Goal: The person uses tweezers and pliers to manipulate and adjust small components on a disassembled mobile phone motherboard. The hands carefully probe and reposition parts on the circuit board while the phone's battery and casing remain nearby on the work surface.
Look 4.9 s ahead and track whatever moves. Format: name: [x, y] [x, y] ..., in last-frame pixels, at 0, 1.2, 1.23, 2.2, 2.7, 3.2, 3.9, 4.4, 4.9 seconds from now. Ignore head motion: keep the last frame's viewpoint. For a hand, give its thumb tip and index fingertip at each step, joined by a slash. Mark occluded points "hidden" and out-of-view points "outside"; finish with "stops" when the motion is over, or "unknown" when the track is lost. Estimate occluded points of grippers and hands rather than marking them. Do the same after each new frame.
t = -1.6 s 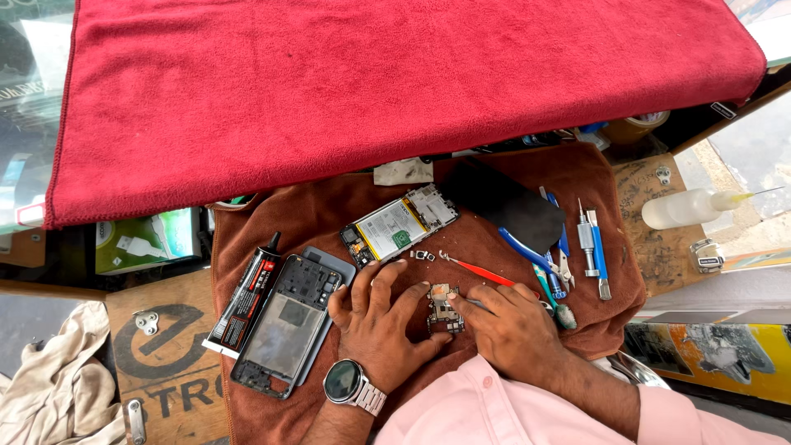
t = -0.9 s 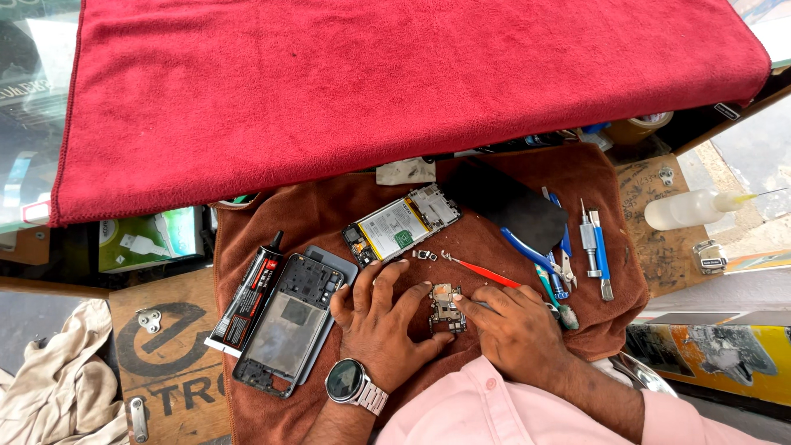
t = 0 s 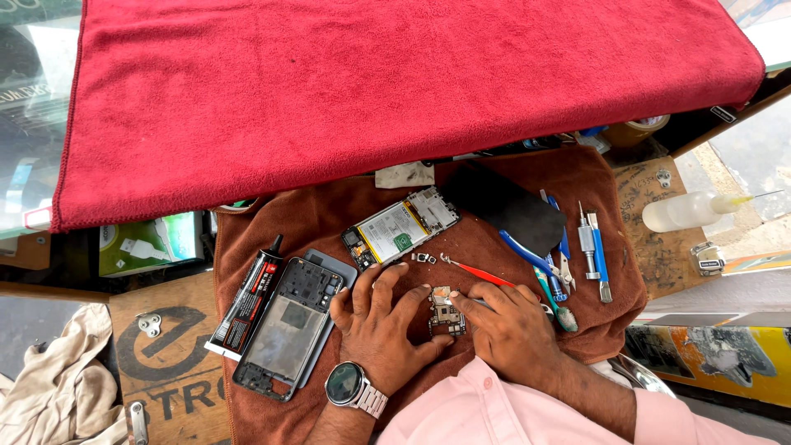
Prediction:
small phone motherboard: [446, 311] [447, 312] [448, 312] [447, 310] [435, 303] stops
left hand: [448, 349]/[427, 291] [455, 344]/[420, 291] [455, 345]/[421, 290] [429, 342]/[429, 290] [413, 326]/[422, 280] [440, 327]/[410, 276] [442, 326]/[409, 284] stops
right hand: [480, 323]/[457, 299] [493, 319]/[473, 295] [495, 319]/[473, 295] [493, 318]/[475, 298] [494, 316]/[476, 297] [495, 322]/[478, 305] [493, 321]/[478, 306] [493, 324]/[474, 306] [496, 329]/[473, 304]

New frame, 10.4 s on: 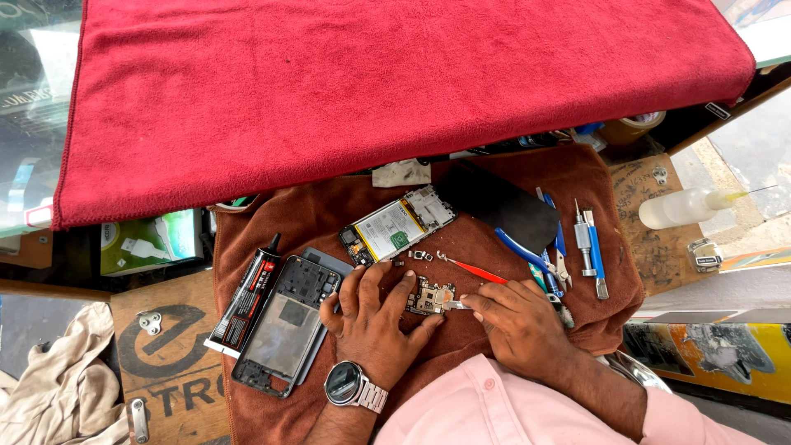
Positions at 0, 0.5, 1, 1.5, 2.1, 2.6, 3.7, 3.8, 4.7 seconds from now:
thin metal blade tool: [461, 305] [463, 306] [464, 306] [463, 302] [470, 299] [472, 295] [488, 287] [485, 289] [474, 295]
left hand: [439, 324]/[412, 283] [438, 327]/[412, 285] [440, 324]/[411, 282] [439, 323]/[410, 285] [438, 323]/[410, 283] [444, 324]/[434, 282] [442, 309]/[434, 290] [445, 311]/[434, 290] [432, 305]/[429, 295]
right hand: [482, 316]/[467, 299] [489, 316]/[470, 300] [485, 317]/[470, 296] [484, 314]/[472, 293] [482, 305]/[472, 285] [493, 307]/[480, 287] [499, 298]/[497, 281] [496, 299]/[493, 281] [489, 305]/[482, 287]

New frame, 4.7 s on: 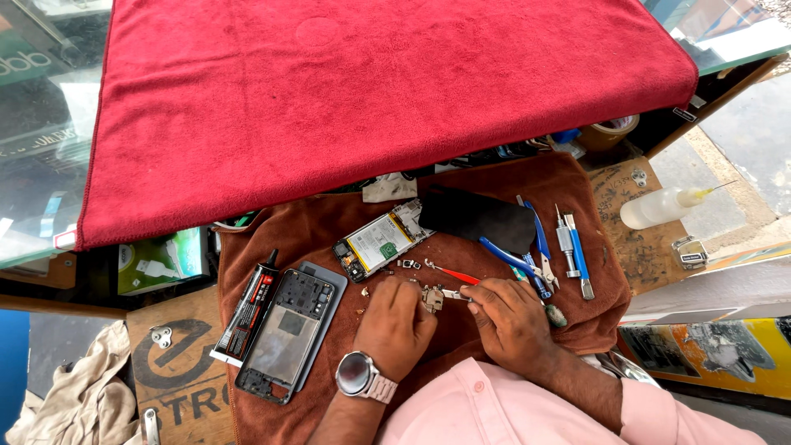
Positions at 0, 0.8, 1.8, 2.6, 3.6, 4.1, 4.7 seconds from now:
small phone motherboard: [430, 299] [414, 295] [414, 295] [414, 295] [434, 307] stops
thin metal blade tool: [459, 295] [447, 307] [606, 416] [412, 359] [462, 305] stops
left hand: [420, 307]/[416, 298] [379, 290]/[375, 278] [543, 376]/[529, 373] unknown
right hand: [473, 305]/[466, 288] [467, 318]/[455, 303] [622, 417]/[605, 391] [435, 369]/[422, 351] [491, 322]/[468, 296] stops

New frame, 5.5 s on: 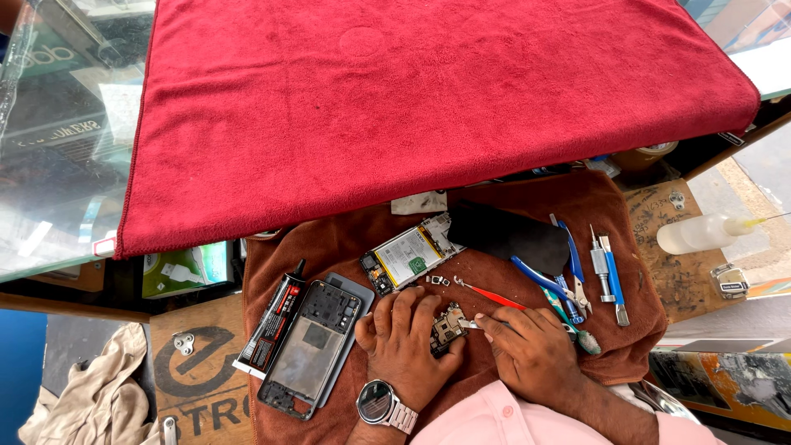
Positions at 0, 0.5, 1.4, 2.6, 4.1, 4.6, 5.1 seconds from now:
left hand: [460, 345]/[436, 305] [457, 345]/[433, 314] [455, 344]/[431, 318] [454, 343]/[431, 317] [441, 322]/[434, 310] [458, 347]/[441, 309] [453, 335]/[420, 289]

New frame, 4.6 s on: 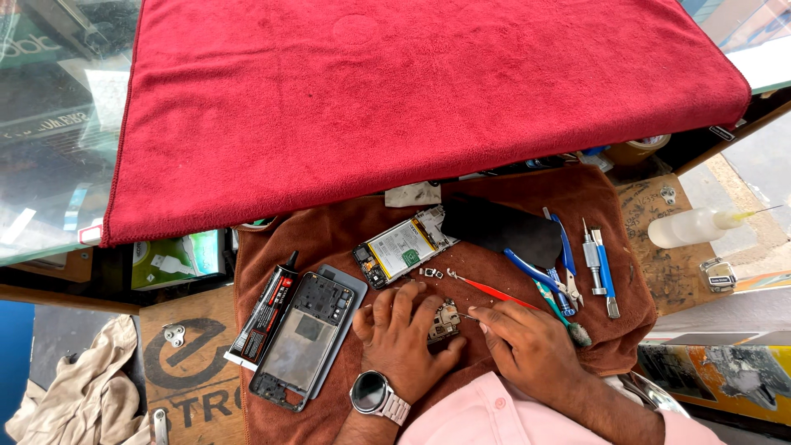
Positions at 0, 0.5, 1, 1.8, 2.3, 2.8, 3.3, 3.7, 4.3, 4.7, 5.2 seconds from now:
left hand: [455, 340]/[438, 303] [450, 329]/[417, 282] [450, 331]/[426, 293] [448, 333]/[426, 298] [448, 334]/[428, 300] [449, 336]/[429, 301] [449, 328]/[425, 299] [449, 330]/[430, 290] [452, 329]/[429, 296] [441, 343]/[428, 289] [443, 341]/[429, 302]

